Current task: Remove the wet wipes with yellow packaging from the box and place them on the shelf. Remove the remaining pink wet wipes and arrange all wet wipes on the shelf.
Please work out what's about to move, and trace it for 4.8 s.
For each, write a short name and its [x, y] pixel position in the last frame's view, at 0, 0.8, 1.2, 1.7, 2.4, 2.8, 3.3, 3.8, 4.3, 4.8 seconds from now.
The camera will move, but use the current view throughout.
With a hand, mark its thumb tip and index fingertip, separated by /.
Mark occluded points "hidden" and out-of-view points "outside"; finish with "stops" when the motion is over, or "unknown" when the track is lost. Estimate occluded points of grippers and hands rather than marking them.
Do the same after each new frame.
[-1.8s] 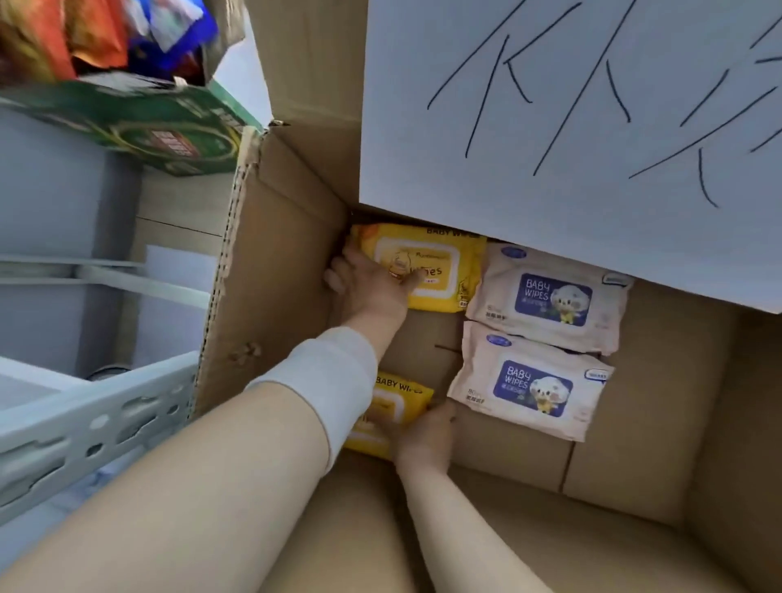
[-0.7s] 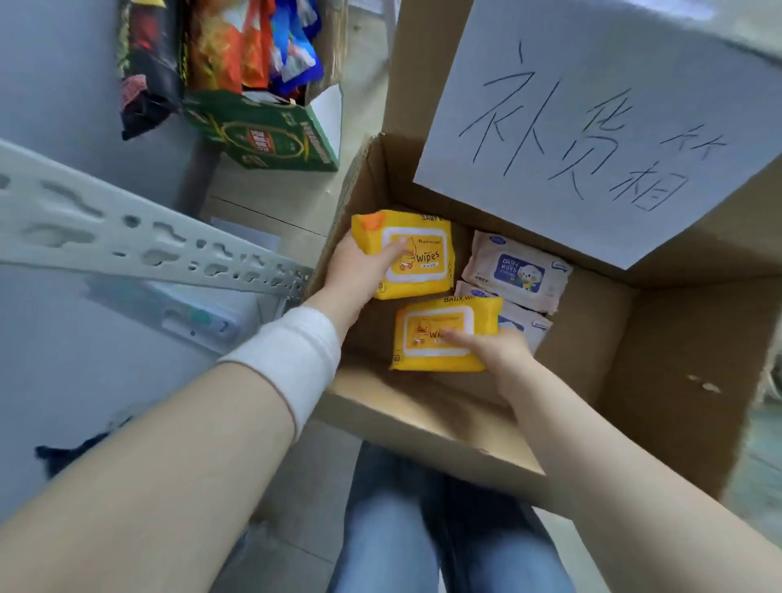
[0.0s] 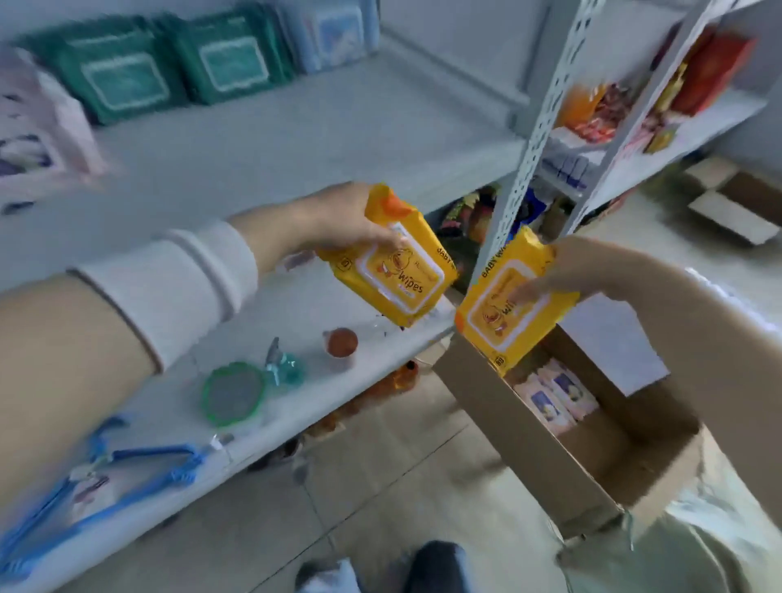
yellow baby wipes pack: [393, 260] outside outside outside stops
yellow baby wipes pack: [513, 300] outside outside outside stops
pink baby wipes pack: [568, 388] [568, 388] [568, 388] [568, 388] [568, 388] [568, 388] [561, 396] [548, 363] [530, 301] [90, 193]
pink baby wipes pack: [544, 405] [544, 405] [544, 405] [544, 405] [544, 405] [544, 405] [542, 407] [566, 416] [606, 385] [367, 251]
left hand: [411, 239]/[402, 222] outside outside outside [605, 355]/[603, 341] [583, 369]/[575, 361] [565, 386]/[538, 358] [555, 357]/[541, 355] [526, 294]/[513, 286] [43, 190]/[14, 180]
right hand: [501, 297]/[525, 288] outside outside outside [706, 456]/[737, 455] [614, 426]/[626, 433] [541, 406]/[560, 434] [566, 413]/[571, 419] [608, 381]/[615, 375] [375, 258]/[388, 238]

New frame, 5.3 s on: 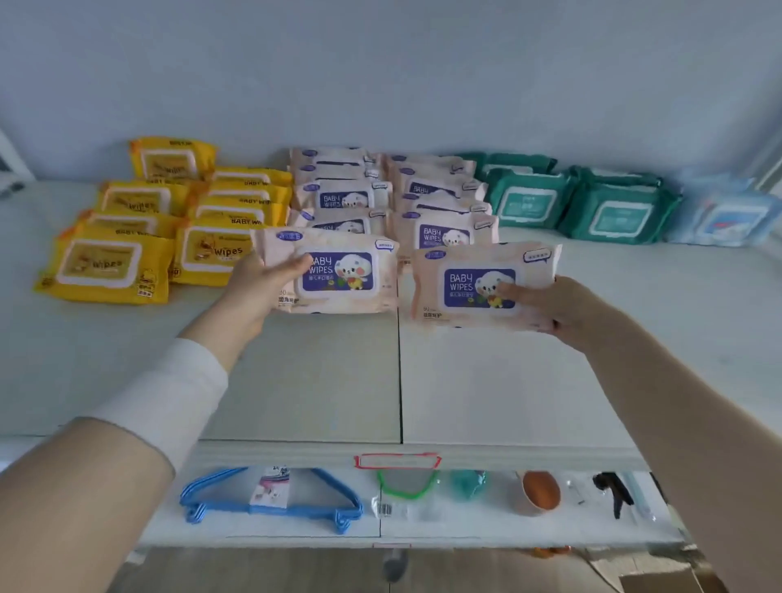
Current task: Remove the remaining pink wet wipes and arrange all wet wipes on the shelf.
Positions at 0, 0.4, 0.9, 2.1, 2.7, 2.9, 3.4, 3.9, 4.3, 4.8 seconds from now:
yellow baby wipes pack: [104, 265] [104, 265] [104, 265] [101, 253] [99, 240] [102, 237] [101, 235] [112, 213] [118, 198] [121, 192]
pink baby wipes pack: [484, 286] [450, 267] [419, 265] stops
yellow baby wipes pack: [125, 224] [125, 224] [125, 224] [125, 224] [125, 224] [125, 224] [125, 224] [128, 184] [149, 171] [156, 168]
yellow baby wipes pack: [141, 199] [141, 199] hidden [139, 194] [149, 199] [149, 199] [149, 199] [153, 167] [142, 157] [145, 155]
yellow baby wipes pack: hidden hidden hidden [142, 172] [152, 175] [154, 175] [174, 189] [154, 166] [137, 145] [141, 142]
yellow baby wipes pack: [171, 160] [171, 160] [171, 160] [171, 160] [171, 160] [163, 154] [176, 162] [166, 142] stops
left hand: [312, 260]/[304, 250] [312, 255]/[287, 207] [162, 224]/[167, 210] [121, 164]/[135, 185] [142, 153]/[159, 187] [136, 141]/[155, 182] [157, 160]/[172, 183] [151, 162]/[141, 159] [111, 219]/[151, 150] [132, 216]/[147, 147]
right hand: [492, 292]/[498, 287] [457, 265]/[513, 229] [250, 230]/[280, 208] [91, 273]/[130, 198] [97, 260]/[124, 195] [104, 257]/[133, 176] [102, 257]/[135, 179] [121, 235]/[143, 164] [136, 219]/[150, 150] [144, 208]/[176, 146]

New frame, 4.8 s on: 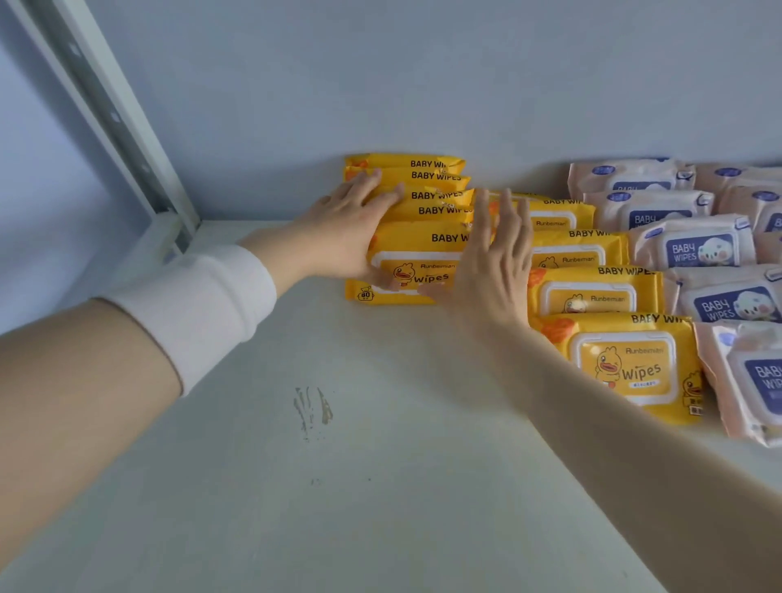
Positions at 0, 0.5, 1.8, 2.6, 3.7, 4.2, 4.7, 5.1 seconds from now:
yellow baby wipes pack: [409, 263] [416, 262] [417, 225] stops
yellow baby wipes pack: [623, 367] [623, 367] [616, 359] [598, 347] [557, 265] [553, 264] [551, 259] [609, 262]
yellow baby wipes pack: [422, 213] [431, 211] hidden hidden hidden [404, 200] stops
yellow baby wipes pack: [422, 197] [425, 196] hidden hidden hidden [405, 181] stops
yellow baby wipes pack: [595, 293] [595, 293] [595, 293] [552, 280] [554, 213] [572, 211] stops
yellow baby wipes pack: [577, 251] [577, 251] [577, 251] [577, 251] [559, 194] [569, 193] stops
yellow baby wipes pack: [550, 215] [550, 215] [546, 219] [519, 222] [557, 181] [532, 177] stops
yellow baby wipes pack: [512, 197] [512, 197] hidden [507, 199] [541, 159] stops
left hand: [399, 290]/[399, 178] [398, 275]/[390, 188] [553, 206]/[527, 197] [548, 178]/[501, 192] [582, 250]/[549, 168] [521, 281]/[538, 179] [514, 274]/[543, 175] [701, 253]/[695, 228]
right hand: [420, 277]/[484, 184] [430, 280]/[472, 256] [607, 394]/[594, 288] [578, 376]/[548, 256] [536, 292]/[583, 184] [567, 277]/[616, 232] [555, 281]/[598, 243] outside/[735, 294]

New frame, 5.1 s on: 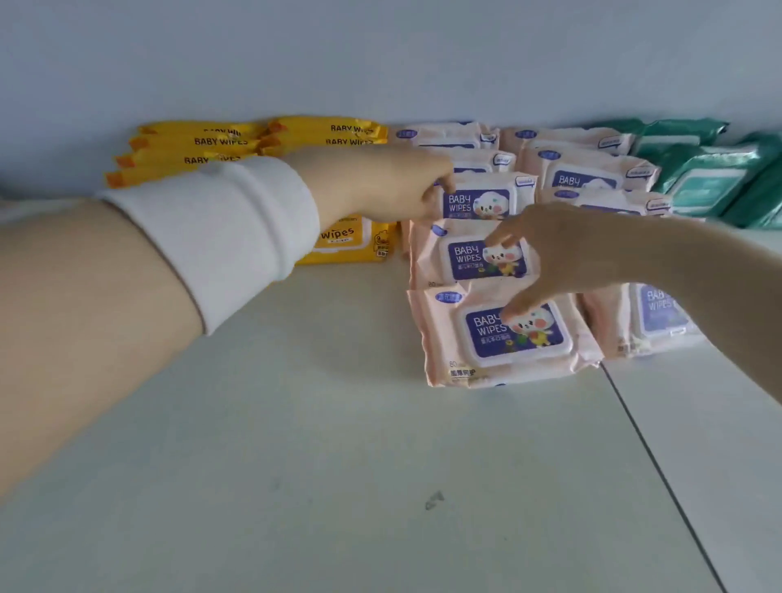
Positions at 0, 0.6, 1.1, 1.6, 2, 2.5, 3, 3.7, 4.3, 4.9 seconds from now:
pink baby wipes pack: [507, 333] [510, 325] [486, 286] [477, 257] [464, 241] [461, 233] [462, 233] [472, 213] [475, 209] [475, 223]
pink baby wipes pack: [474, 253] [485, 254] [472, 215] [460, 196] [446, 184] [443, 180] [441, 183] [491, 163] [500, 156] [503, 177]
pink baby wipes pack: [483, 198] [483, 198] [486, 193] [488, 179] [468, 159] [468, 159] [468, 159] [485, 148] [489, 142] [494, 148]
pink baby wipes pack: [470, 161] [470, 161] [470, 161] [470, 161] [468, 150] [469, 139] [472, 143] [455, 134] [463, 132] [463, 131]
pink baby wipes pack: [442, 134] [442, 134] [442, 134] [442, 134] [442, 134] [442, 134] [469, 135] [449, 122] stops
left hand: [440, 205]/[448, 183] [466, 240]/[453, 247] [487, 170]/[468, 182] [463, 191]/[448, 171] [459, 129]/[440, 141] [450, 138]/[440, 143] [455, 139]/[448, 138] [418, 202]/[465, 131] [413, 187]/[455, 127] [436, 244]/[468, 147]
right hand: [487, 322]/[479, 243] [509, 362]/[509, 277] [500, 316]/[506, 199] [488, 288]/[493, 197] [480, 268]/[486, 189] [481, 265]/[484, 187] [484, 283]/[496, 202] [469, 243]/[547, 158] [485, 253]/[525, 173] [472, 242]/[506, 214]

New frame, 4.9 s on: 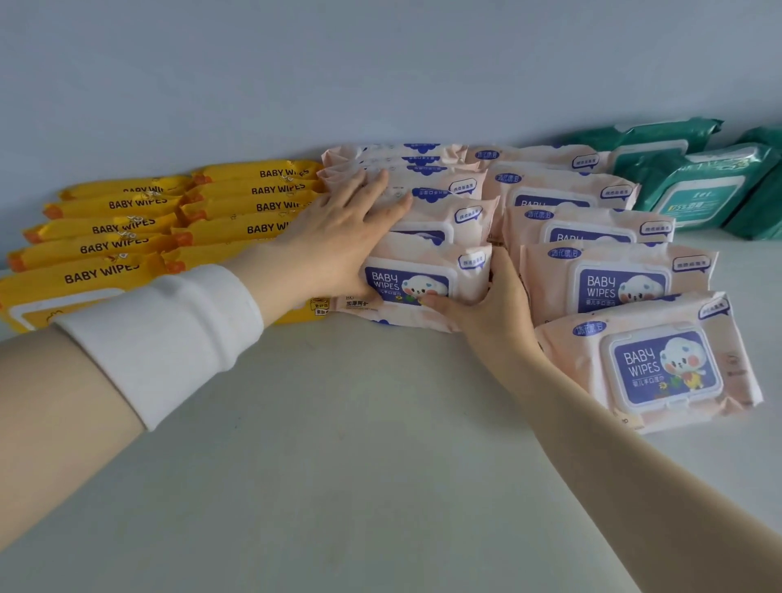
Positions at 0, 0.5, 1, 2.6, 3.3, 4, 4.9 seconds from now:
pink baby wipes pack: [409, 281] [418, 265] [410, 260] [488, 266] stops
pink baby wipes pack: [654, 363] [654, 363] [654, 363] [671, 371] [648, 335] [627, 323] [604, 297]
pink baby wipes pack: [440, 224] [444, 217] [437, 207] hidden hidden hidden hidden
pink baby wipes pack: [617, 276] [617, 276] [617, 276] [617, 276] [609, 265] [588, 258] [569, 241]
pink baby wipes pack: [589, 227] [589, 227] [589, 227] [646, 237] [646, 232] [611, 224] [581, 208]
left hand: [384, 294]/[409, 184] [385, 279]/[409, 185] [399, 258]/[384, 160] [621, 253]/[595, 218] [623, 264]/[594, 262] [607, 233]/[591, 225] [568, 198]/[550, 168]
right hand: [421, 293]/[456, 259] [429, 277]/[479, 236] [424, 260]/[505, 217] [702, 393]/[660, 296] [668, 357]/[653, 214] [651, 341]/[645, 243] [624, 315]/[620, 221]

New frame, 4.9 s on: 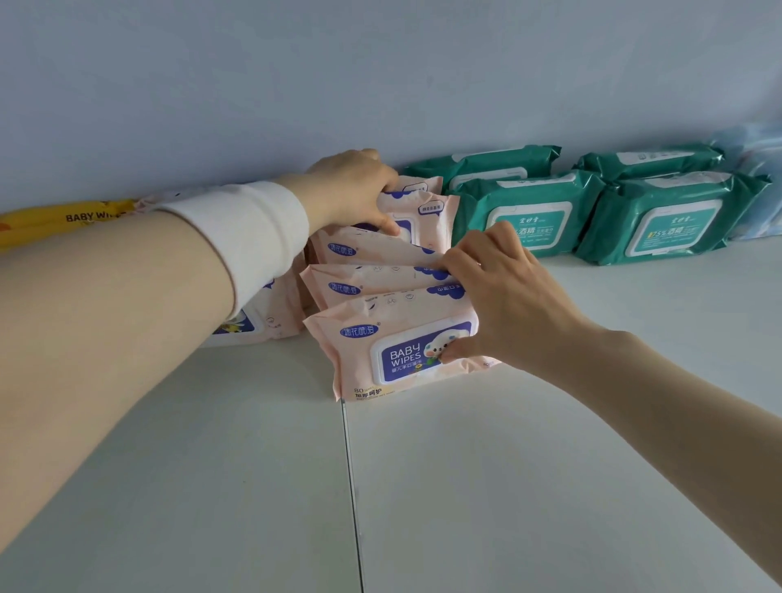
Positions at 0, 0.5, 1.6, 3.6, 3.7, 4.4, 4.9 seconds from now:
pink baby wipes pack: [403, 342] [405, 339] [396, 285] [410, 278] stops
pink baby wipes pack: [373, 282] [372, 278] [412, 230] hidden hidden hidden hidden
pink baby wipes pack: [373, 249] [375, 249] [411, 211] hidden hidden hidden hidden
pink baby wipes pack: [409, 220] [414, 216] [397, 193] hidden hidden hidden hidden
pink baby wipes pack: [413, 187] [413, 180] [375, 176] hidden hidden hidden hidden
green alcohol wipes pack: [525, 218] [525, 218] [525, 218] [525, 218] [525, 218] [512, 212] [512, 208]
left hand: [404, 232]/[382, 201] [391, 236]/[395, 178] [377, 286]/[374, 188] unknown
right hand: [426, 361]/[429, 259] [422, 359]/[429, 259] [412, 306]/[482, 214] [624, 302]/[623, 261] [610, 286]/[618, 257] [550, 228]/[553, 220] [539, 226]/[552, 219]

